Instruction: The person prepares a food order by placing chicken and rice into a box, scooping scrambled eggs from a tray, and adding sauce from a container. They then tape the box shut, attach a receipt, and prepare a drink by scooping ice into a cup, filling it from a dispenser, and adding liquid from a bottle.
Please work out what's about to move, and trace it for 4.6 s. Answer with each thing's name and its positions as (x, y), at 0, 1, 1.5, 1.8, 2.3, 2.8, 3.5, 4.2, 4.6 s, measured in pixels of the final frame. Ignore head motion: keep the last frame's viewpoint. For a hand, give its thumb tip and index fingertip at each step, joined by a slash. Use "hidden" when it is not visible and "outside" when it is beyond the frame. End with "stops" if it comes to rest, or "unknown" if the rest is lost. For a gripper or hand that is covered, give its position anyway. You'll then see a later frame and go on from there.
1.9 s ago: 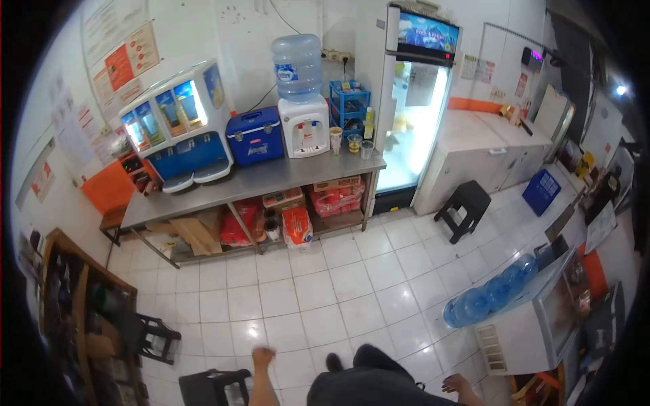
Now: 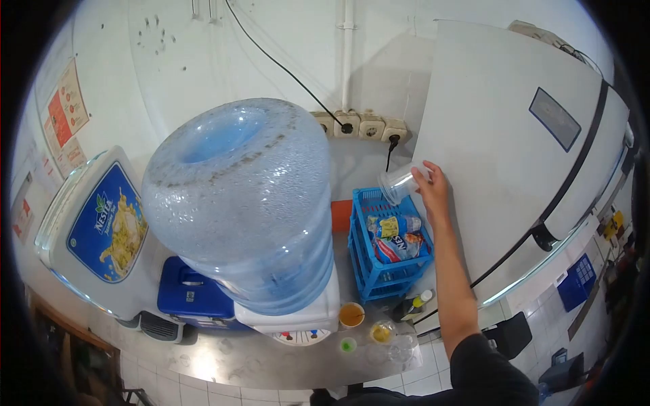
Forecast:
clear plastic cup: hidden (304, 377) (290, 405) (219, 391) (167, 359) (166, 337) (165, 333) stops
stack of clear plastic cups: (404, 181) (394, 191) hidden hidden hidden hidden hidden hidden hidden
blue cooler lid with white underside: (195, 287) (195, 287) (195, 287) (195, 287) (175, 271) (187, 225) stops
left hand: (315, 402)/(307, 389) (290, 392)/(294, 392) outside/(270, 390) (236, 401)/(207, 376) (173, 370)/(167, 347) (169, 351)/(169, 325) (168, 344)/(170, 320) stops
right hand: (419, 174)/(424, 167) (388, 194)/(397, 177) (405, 222)/(406, 211) (200, 347)/(188, 327) (171, 289)/(162, 258) (207, 290)/(207, 288) (213, 290)/(214, 289) (195, 285)/(203, 288) (193, 288)/(198, 289)

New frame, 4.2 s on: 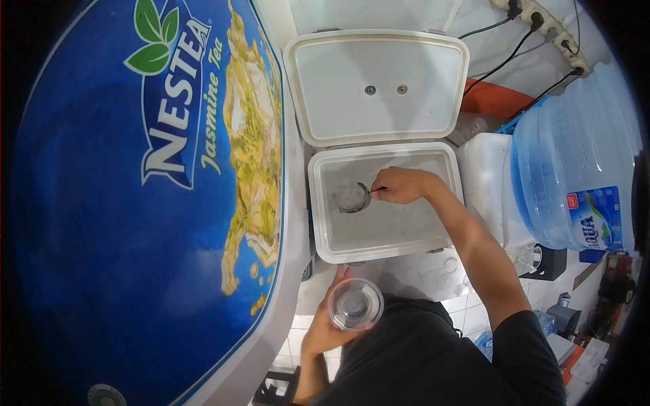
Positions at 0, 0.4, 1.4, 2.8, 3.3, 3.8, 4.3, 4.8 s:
clear plastic cup: (354, 303) (353, 302) (353, 304) (377, 272) (367, 278) (360, 274) (360, 251) (355, 252)
metal ice scoop: (354, 197) (347, 200) (342, 233) (404, 273) (412, 278) (417, 252) (439, 211) (411, 195)
left hand: (372, 326)/(350, 276) (371, 326)/(350, 275) (370, 326)/(349, 278) (390, 288)/(363, 244) (393, 288)/(366, 248) (384, 279)/(343, 250) (382, 262)/(337, 233) (379, 266)/(338, 229)
right hand: (376, 195)/(382, 197) (371, 200)/(375, 199) (365, 235)/(372, 233) (436, 267)/(445, 258) (460, 287)/(454, 272) (474, 267)/(469, 247) (471, 219)/(468, 216) (425, 197)/(426, 194)

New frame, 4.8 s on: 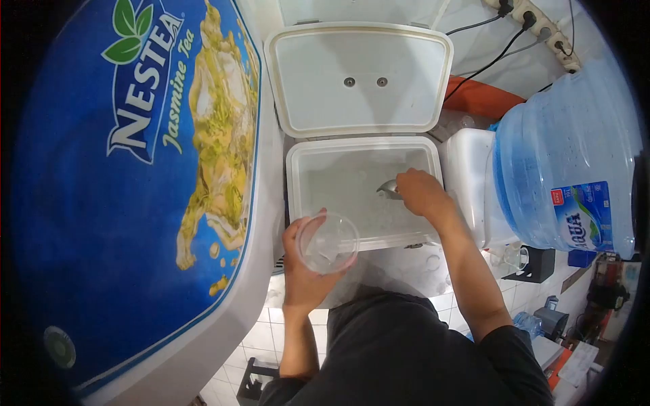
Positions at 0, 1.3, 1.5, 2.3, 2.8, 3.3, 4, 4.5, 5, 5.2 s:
clear plastic cup: (327, 243) (324, 283) (318, 284) (316, 286) (318, 288) (316, 288) (335, 270) (317, 296) stops
metal ice scoop: (390, 189) (331, 218) (337, 218) (336, 216) (332, 221) (329, 221) (350, 260) (342, 205) (328, 219) (337, 217)
left hand: (352, 258)/(310, 218) (349, 307)/(311, 260) (345, 304)/(304, 261) (343, 300)/(299, 264) (343, 302)/(301, 266) (342, 302)/(300, 264) (359, 283)/(319, 240) (343, 311)/(313, 271) stops
right hand: (404, 191)/(406, 189) (352, 216)/(352, 215) (355, 215)/(353, 214) (370, 213)/(359, 213) (358, 217)/(357, 219) (354, 221)/(354, 221) (387, 291)/(383, 274) (357, 199)/(362, 201) (348, 215)/(344, 212) (362, 211)/(354, 208)

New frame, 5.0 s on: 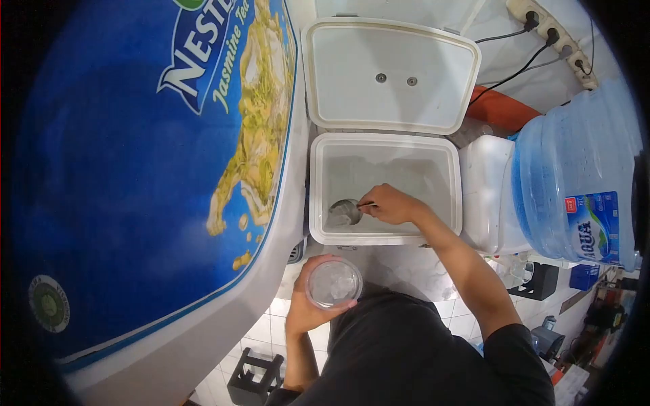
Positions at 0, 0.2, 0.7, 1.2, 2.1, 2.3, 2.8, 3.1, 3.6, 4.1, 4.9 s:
clear plastic cup: (333, 284) (330, 284) (329, 284) (326, 275) (337, 310) (327, 349) (249, 373) (213, 345) (176, 271) (169, 259) (160, 240)
blue cooler lid with white underside: (391, 76) (391, 76) (391, 76) (391, 76) (391, 76) (393, 77) (351, 278) (351, 278) (351, 278) hidden hidden
metal ice scoop: (345, 212) (355, 210) (358, 212) (371, 217) (383, 225) (383, 225) hidden hidden hidden hidden hidden
left hand: (356, 303)/(330, 259) (355, 303)/(329, 259) (351, 302)/(324, 259) (350, 291)/(317, 250) (364, 319)/(324, 290) (357, 354)/(312, 332) (272, 375)/(231, 365) (225, 358)/(189, 334) (181, 335)/(165, 314) (217, 337)/(216, 335) (205, 337)/(207, 334)
right hand: (366, 209)/(362, 206) (381, 206)/(373, 203) (392, 208)/(382, 207) (416, 213)/(404, 209) (401, 182)/(398, 161) (401, 37)/(409, 15) (405, 253)/(410, 235) (233, 357)/(218, 329) (174, 283)/(179, 260) (161, 244)/(166, 236) (151, 241)/(160, 225)

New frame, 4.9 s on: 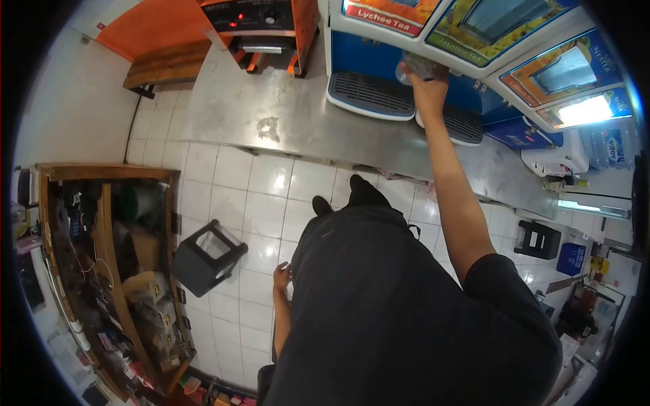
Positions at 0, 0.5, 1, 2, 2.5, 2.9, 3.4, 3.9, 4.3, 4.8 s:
left hand: (290, 264)/(287, 261) (287, 264)/(285, 261) (287, 260)/(285, 257) (290, 248)/(287, 247) (289, 254)/(287, 252) (291, 257)/(291, 255) (294, 255)/(293, 253) (295, 253)/(293, 250) (295, 255)/(294, 252) (298, 258)/(296, 256)

